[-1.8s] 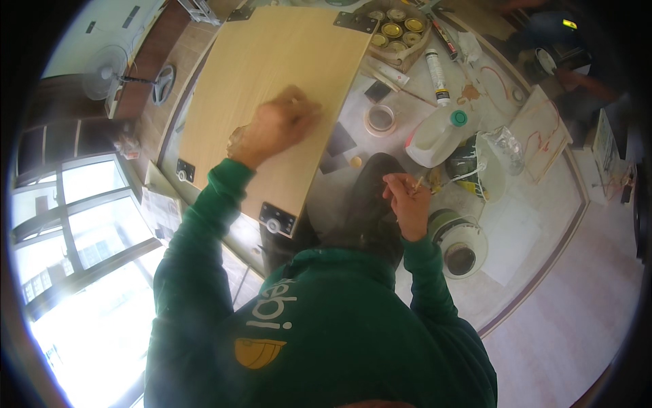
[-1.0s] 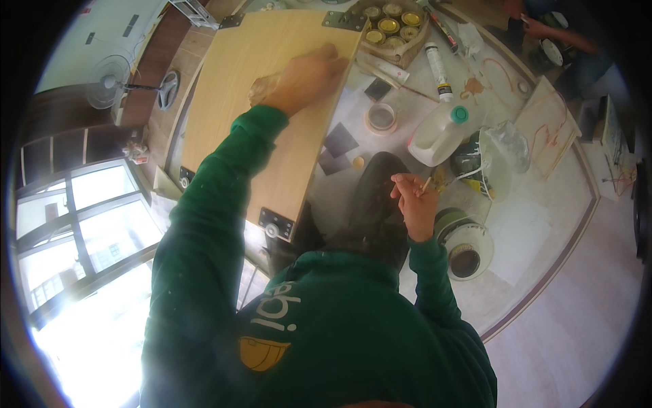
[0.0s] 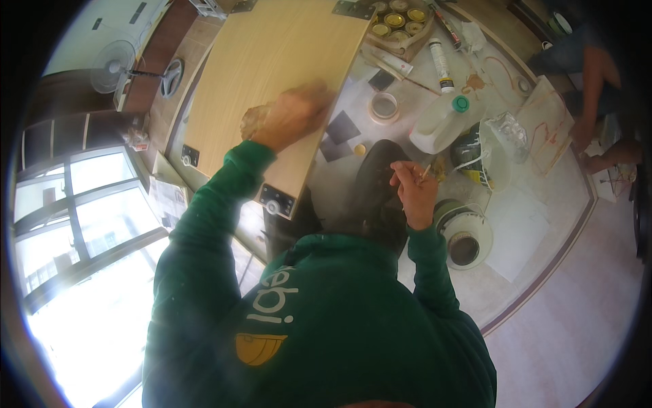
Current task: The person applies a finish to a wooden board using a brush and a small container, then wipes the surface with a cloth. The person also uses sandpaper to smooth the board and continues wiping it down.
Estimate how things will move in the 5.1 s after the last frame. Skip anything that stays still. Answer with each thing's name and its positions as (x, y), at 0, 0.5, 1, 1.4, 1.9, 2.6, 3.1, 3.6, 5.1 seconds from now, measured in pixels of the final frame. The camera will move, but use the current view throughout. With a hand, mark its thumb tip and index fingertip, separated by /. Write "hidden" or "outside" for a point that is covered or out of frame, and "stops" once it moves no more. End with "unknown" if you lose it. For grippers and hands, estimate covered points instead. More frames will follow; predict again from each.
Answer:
thin wooden paintbrush: (425, 173) (423, 175) (413, 172) (359, 170) (349, 172) (347, 178) (348, 177) (349, 178) (331, 289)
stained beige cloth: (256, 120) (246, 148) (241, 166) (242, 178) (250, 171) (225, 191) (236, 183) (231, 195) (284, 262)
left hand: (325, 105)/(333, 96) (319, 134)/(322, 125) (307, 155)/(316, 143) (306, 165)/(312, 152) (317, 151)/(317, 142) (291, 158)/(296, 148) (302, 166)/(308, 156) (297, 185)/(301, 177) (273, 224)/(279, 219)
right hand: (397, 164)/(392, 168) (395, 165)/(390, 168) (386, 164)/(380, 167) (343, 152)/(334, 150) (334, 159)/(326, 145) (334, 159)/(329, 143) (335, 161)/(332, 143) (335, 162)/(334, 142) (302, 270)/(320, 224)

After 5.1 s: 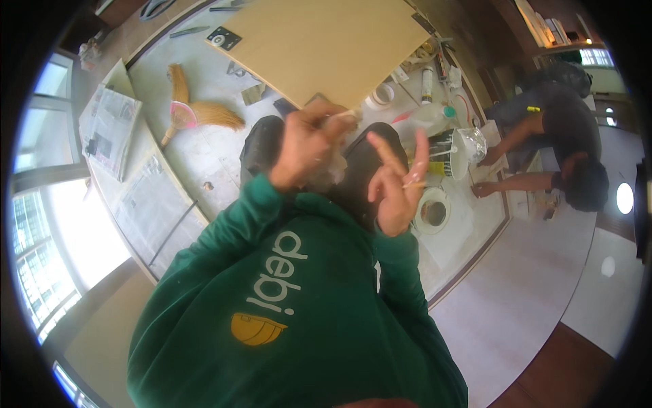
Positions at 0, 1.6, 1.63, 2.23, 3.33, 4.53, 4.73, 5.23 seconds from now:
light wooden board with corner rollers: (321, 43) (321, 43) (321, 43) (321, 43) (322, 36) (316, 69) stops
thin wooden paintbrush: (410, 186) hidden hidden (398, 175) hidden (495, 112) (481, 117) (411, 136)
stained beige cloth: (330, 169) (302, 217) (301, 221) (250, 192) (163, 69) (188, 196) (204, 174) (288, 121)
left hand: (348, 120)/(348, 120) (330, 177)/(333, 162) (334, 182)/(338, 168) (266, 140)/(271, 130) (224, 30)/(202, 58) (203, 151)/(201, 154) (239, 141)/(233, 138) (331, 169)/(330, 158)
right hand: (387, 162)/(413, 127) (358, 162)/(342, 135) (356, 164)/(339, 136) (397, 148)/(381, 139) (381, 71)/(373, 84) (513, 95)/(497, 75) (508, 127)/(489, 108) (407, 129)/(400, 126)

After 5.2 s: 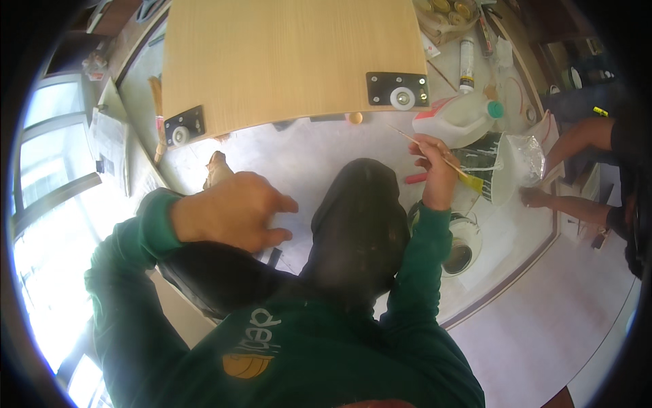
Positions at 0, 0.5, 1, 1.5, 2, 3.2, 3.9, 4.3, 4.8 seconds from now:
thin wooden paintbrush: (433, 152) (402, 133) (387, 129) (390, 140) (421, 163) (445, 178) (447, 175) (438, 178) (428, 177)
stained beige cloth: (217, 171) (227, 159) (206, 158) (204, 161) (216, 163) hidden hidden hidden hidden
left hand: (279, 235)/(287, 211) (271, 219)/(267, 202) (249, 209)/(248, 192) (247, 219)/(249, 201) (255, 228)/(268, 203) (277, 180)/(285, 114) (277, 177)/(288, 110) (280, 177)/(285, 121) (280, 177)/(284, 122)
right hand: (426, 141)/(417, 135) (383, 125)/(382, 123) (371, 122)/(373, 120) (376, 132)/(377, 129) (411, 155)/(410, 147) (443, 169)/(448, 150) (444, 163)/(450, 146) (433, 170)/(439, 152) (423, 166)/(429, 148)

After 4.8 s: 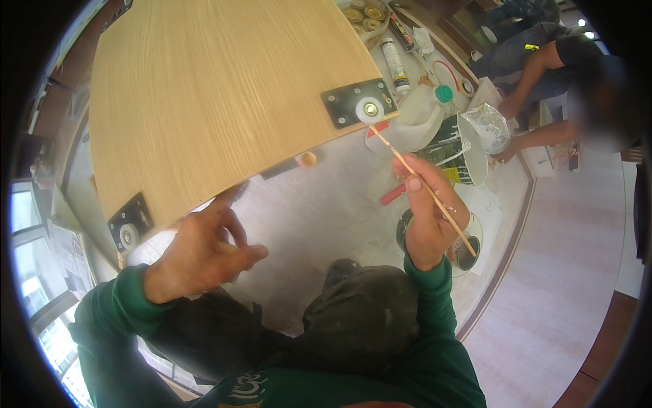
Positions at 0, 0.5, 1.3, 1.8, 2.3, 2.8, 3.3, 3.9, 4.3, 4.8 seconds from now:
thin wooden paintbrush: (422, 187) (413, 188) (410, 193) (414, 187) (438, 179) (445, 173) (385, 182) (373, 178) (365, 176) (355, 173)
stained beige cloth: hidden hidden (230, 247) (230, 250) hidden hidden hidden hidden (211, 342) outside
left hand: (258, 253)/(240, 188) (251, 256)/(239, 176) (258, 253)/(241, 232) (257, 260)/(243, 195) (254, 262)/(248, 198) (259, 263)/(248, 206) (254, 268)/(249, 220) (250, 275)/(243, 249) (219, 323)/(229, 305) (375, 74)/(385, 69)
right hand: (412, 178)/(410, 157) (401, 181)/(398, 160) (399, 188)/(395, 167) (402, 181)/(398, 159) (428, 169)/(424, 150) (437, 163)/(436, 143) (369, 173)/(364, 170) (333, 164)/(328, 168) (342, 164)/(336, 167) (355, 168)/(346, 169)

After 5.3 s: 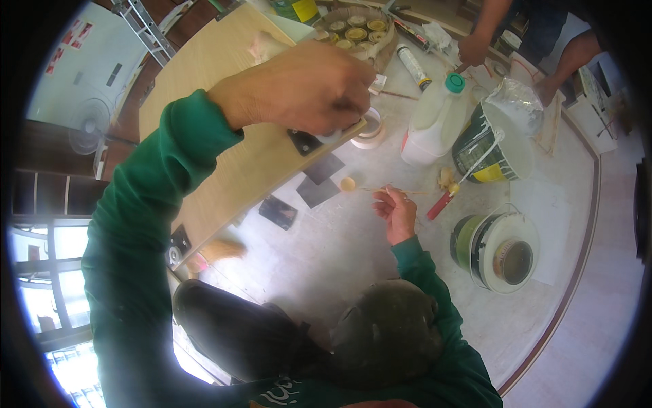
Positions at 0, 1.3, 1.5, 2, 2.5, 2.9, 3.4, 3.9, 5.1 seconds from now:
stained beige cloth: (267, 48) (258, 49) (233, 45) (261, 60) (248, 60) (271, 56) (261, 50) (247, 58) (210, 278)
left hand: (349, 112)/(348, 106) (342, 91)/(338, 86) (330, 75)/(331, 69) (341, 97)/(339, 90) (337, 94)/(339, 86) (356, 111)/(353, 104) (345, 97)/(346, 91) (339, 89)/(338, 81) (268, 318)/(265, 312)

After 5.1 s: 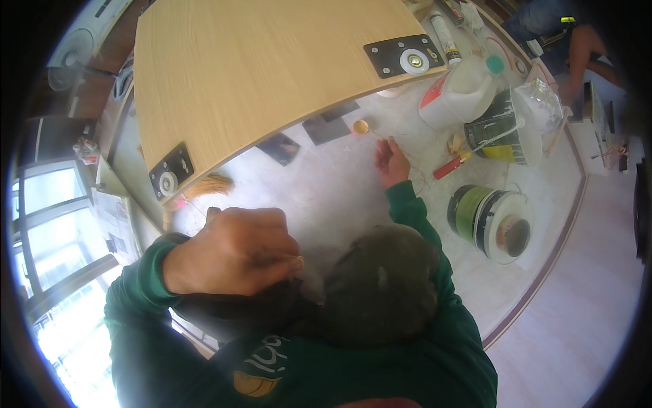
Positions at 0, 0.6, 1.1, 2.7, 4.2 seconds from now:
stained beige cloth: (214, 215) (203, 212) (293, 251) (372, 144) (366, 176)
left hand: (289, 267)/(287, 259) (277, 257)/(273, 250) (302, 234)/(306, 231) (248, 47)/(228, 7) (135, 54)/(153, 34)
right hand: (390, 138)/(384, 140) (386, 139)/(379, 142) (410, 156)/(391, 151) (412, 89)/(408, 95) (369, 112)/(348, 122)

